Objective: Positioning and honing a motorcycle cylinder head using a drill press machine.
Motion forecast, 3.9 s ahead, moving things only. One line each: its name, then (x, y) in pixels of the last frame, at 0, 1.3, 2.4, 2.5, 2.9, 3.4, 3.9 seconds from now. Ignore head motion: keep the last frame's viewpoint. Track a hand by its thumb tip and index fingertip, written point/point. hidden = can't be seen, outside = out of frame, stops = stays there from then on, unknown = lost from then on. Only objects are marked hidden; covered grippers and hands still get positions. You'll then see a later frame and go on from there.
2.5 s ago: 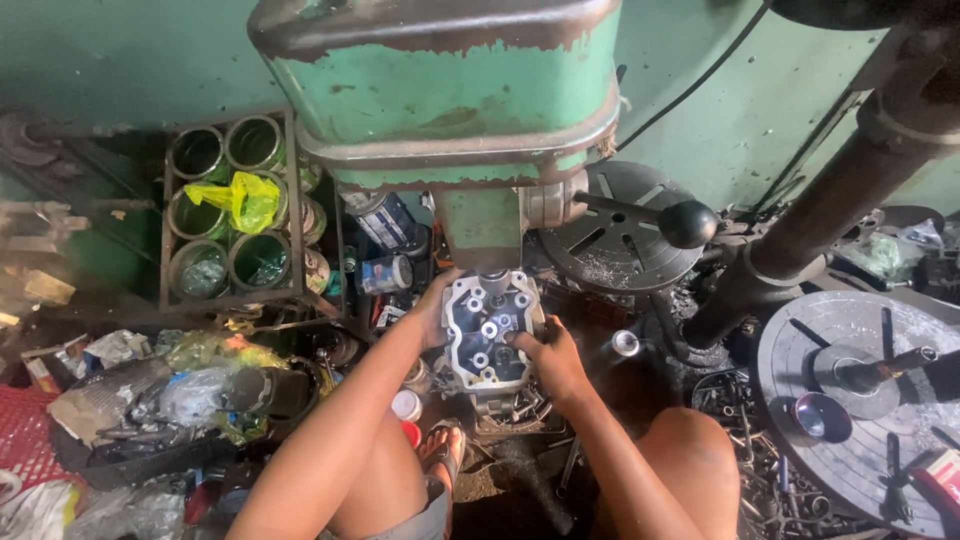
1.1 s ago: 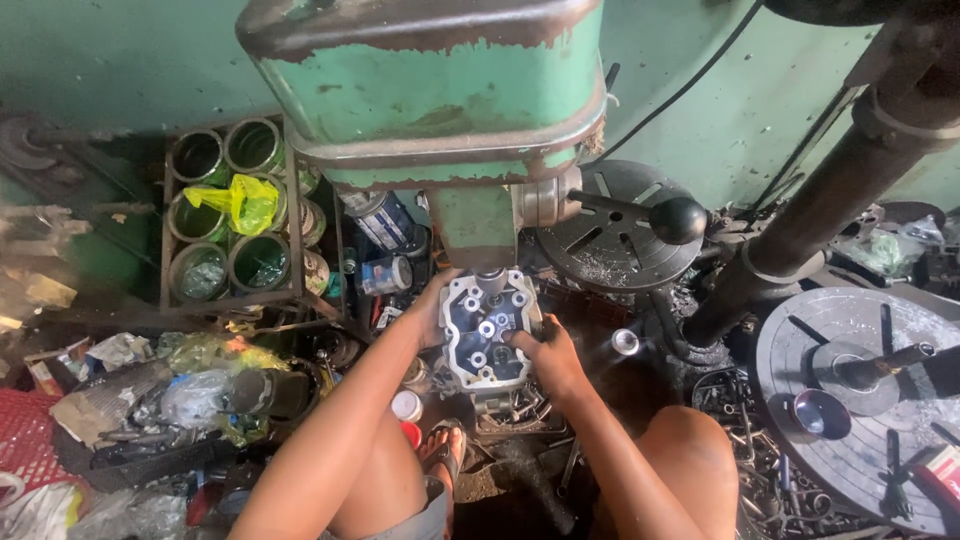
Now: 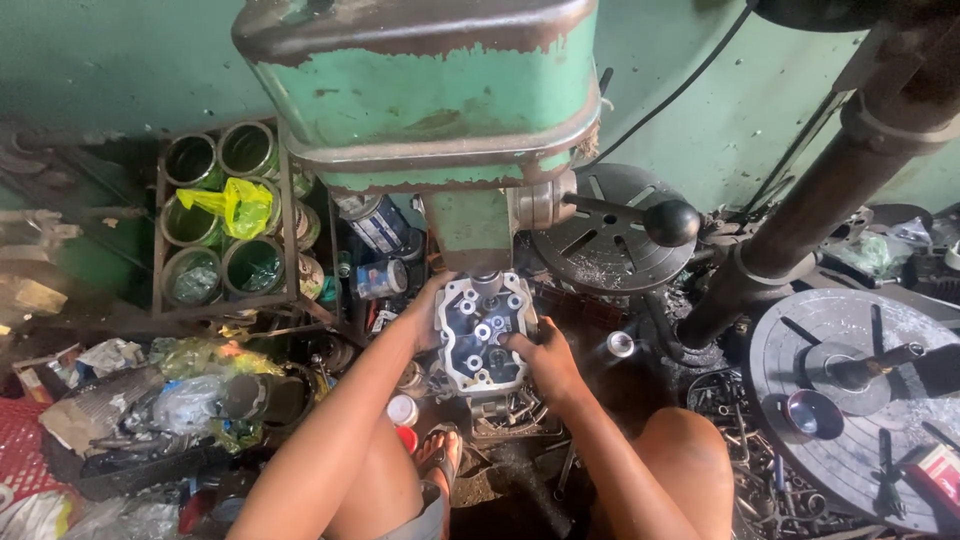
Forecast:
left hand: (457, 277)/(476, 295) (459, 275)/(479, 294) (448, 288)/(474, 307) (445, 294)/(469, 312) (470, 271)/(486, 290) (464, 274)/(489, 290) (461, 269)/(487, 292)
right hand: (484, 338)/(503, 324) (486, 339)/(504, 324) (526, 334)/(530, 331) (526, 334)/(537, 330) (522, 326)/(529, 329) (526, 318)/(520, 328) (527, 319)/(520, 333)

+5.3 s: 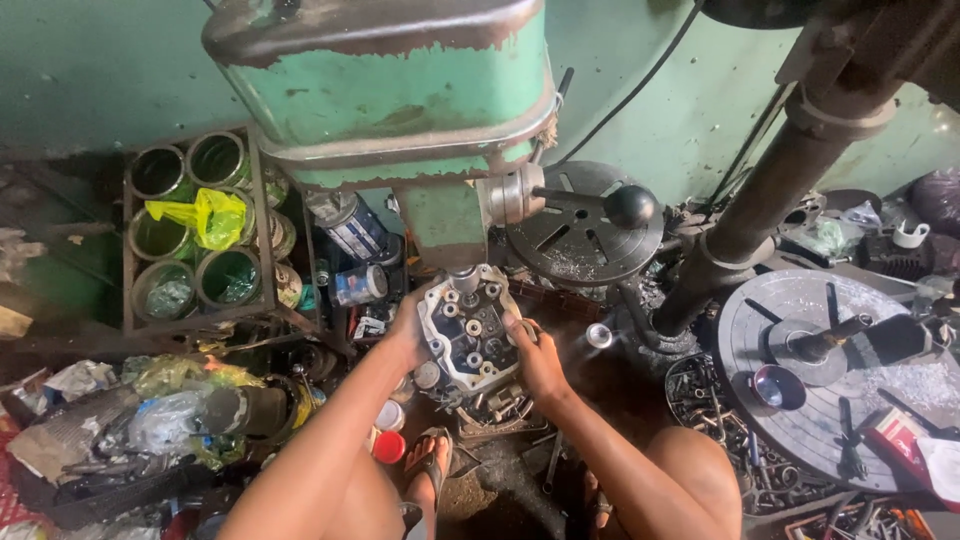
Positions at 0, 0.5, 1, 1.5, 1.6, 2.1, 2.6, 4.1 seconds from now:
right hand: (491, 311)/(489, 326) (482, 316)/(488, 327) (476, 332)/(492, 327) (475, 349)/(496, 328) (476, 349)/(497, 327) (473, 351)/(493, 328) (477, 343)/(500, 324) (488, 336)/(495, 341)

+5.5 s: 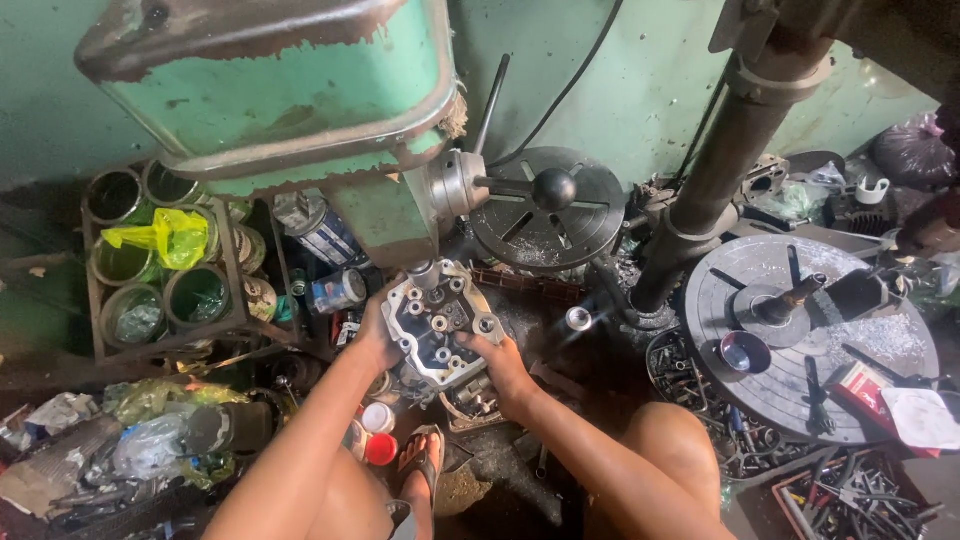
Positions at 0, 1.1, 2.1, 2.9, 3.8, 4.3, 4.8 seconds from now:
left hand: (410, 270)/(428, 295) (395, 282)/(404, 300) (409, 269)/(427, 291) stops

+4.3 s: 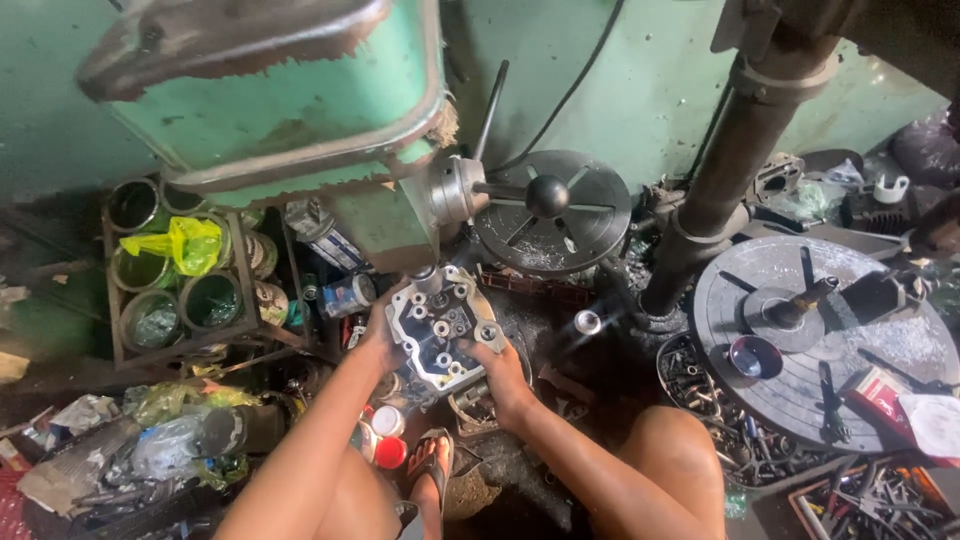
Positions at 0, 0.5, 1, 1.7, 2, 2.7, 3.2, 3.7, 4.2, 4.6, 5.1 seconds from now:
aluminium motorcycle cylinder head: (439, 328) (440, 328) (440, 326) (440, 328) (440, 326) (441, 328) (441, 328) (441, 329) (449, 343) (465, 365) (482, 396)
left hand: (414, 275)/(424, 301) (413, 271)/(428, 298) (413, 272)/(432, 295) (410, 270)/(431, 295) (411, 270)/(432, 295) (409, 271)/(429, 296) (411, 273)/(431, 297) (412, 273)/(431, 299) (421, 289)/(442, 310) (418, 296)/(432, 315) (284, 190)/(281, 187)
right hand: (457, 338)/(472, 342) (456, 335)/(467, 337) (457, 336)/(470, 338) (454, 337)/(465, 338) (455, 338)/(467, 339) (458, 340)/(472, 343) (458, 339)/(469, 342) (461, 344)/(473, 346) (467, 355)/(479, 360) (482, 380)/(477, 379) (502, 407)/(507, 403)

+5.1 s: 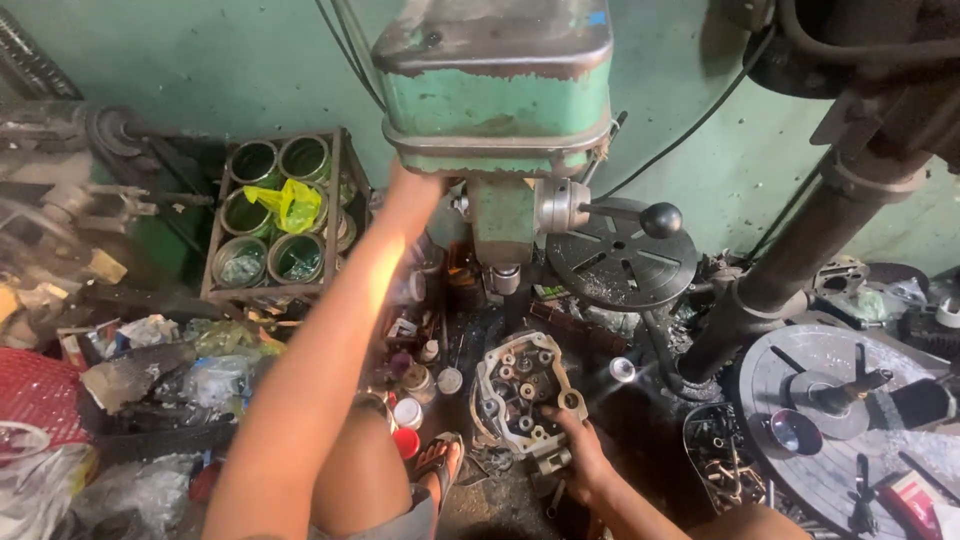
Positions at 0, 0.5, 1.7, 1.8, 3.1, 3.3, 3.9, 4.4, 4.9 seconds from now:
aluminium motorcycle cylinder head: (526, 396) (524, 408) (553, 407) (544, 411) (517, 512) (524, 515) (518, 374) (512, 345) (512, 322)
left hand: (425, 172)/(413, 171) (442, 232)/(450, 263) (521, 372)/(519, 341) (514, 362)/(507, 333) (513, 508)/(541, 469) (520, 520)/(527, 500) (535, 352)/(509, 362) (511, 310)/(481, 335) (502, 296)/(499, 317)
right hand: (545, 409)/(547, 410) (541, 421)/(540, 406) (565, 424)/(600, 394) (565, 424)/(579, 395) (532, 499)/(517, 471) (533, 503)/(522, 472) (548, 354)/(560, 359) (515, 333)/(521, 345) (509, 307)/(519, 322)

